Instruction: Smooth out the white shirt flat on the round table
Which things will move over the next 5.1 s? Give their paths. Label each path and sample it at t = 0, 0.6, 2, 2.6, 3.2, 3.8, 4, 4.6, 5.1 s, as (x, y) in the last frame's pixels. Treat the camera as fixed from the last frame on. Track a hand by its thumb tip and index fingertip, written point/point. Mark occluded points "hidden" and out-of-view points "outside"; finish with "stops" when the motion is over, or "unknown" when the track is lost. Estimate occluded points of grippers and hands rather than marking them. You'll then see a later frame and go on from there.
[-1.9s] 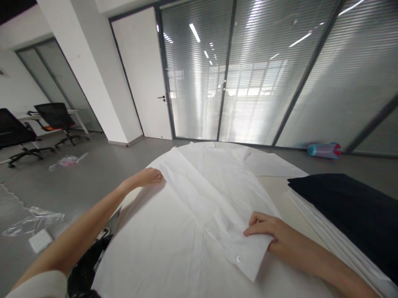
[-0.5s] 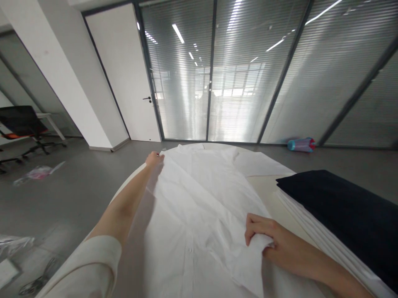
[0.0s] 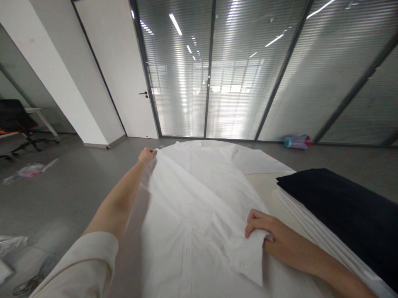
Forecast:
left hand: (156, 152)/(153, 153) (167, 159)/(163, 155) (186, 171)/(185, 171) (164, 164)/(162, 158) (202, 194)/(202, 178) (183, 174)/(182, 164) (172, 166)/(168, 158) (166, 161)/(160, 156) (170, 158)/(164, 154)
right hand: (265, 242)/(249, 242) (274, 251)/(258, 254) (274, 246)/(251, 246) (273, 248)/(250, 247) stops

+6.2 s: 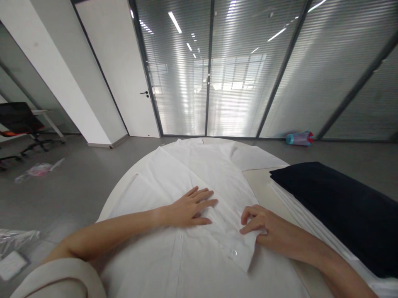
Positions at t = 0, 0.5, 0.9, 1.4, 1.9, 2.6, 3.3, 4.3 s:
left hand: (211, 225)/(218, 201) (182, 182)/(185, 167) (152, 177)/(151, 167) (152, 176)/(151, 168) (163, 166)/(163, 158) (194, 197)/(201, 181) (163, 164)/(161, 157) (156, 165)/(156, 157)
right hand: (261, 237)/(243, 239) (259, 237)/(249, 245) (258, 226)/(250, 230) (257, 238)/(254, 240) (264, 271)/(257, 253) (210, 244)/(207, 209) (222, 166)/(219, 161) (251, 158)/(265, 156)

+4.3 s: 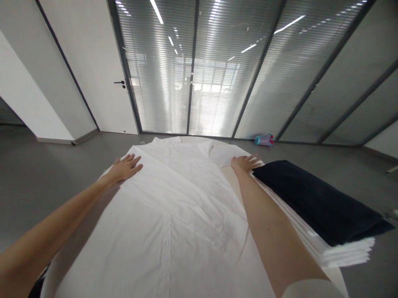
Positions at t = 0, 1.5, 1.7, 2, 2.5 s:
left hand: (141, 165)/(140, 157) (161, 171)/(160, 162) (165, 157)/(164, 153) (155, 145)/(152, 137) (153, 156)/(160, 150)

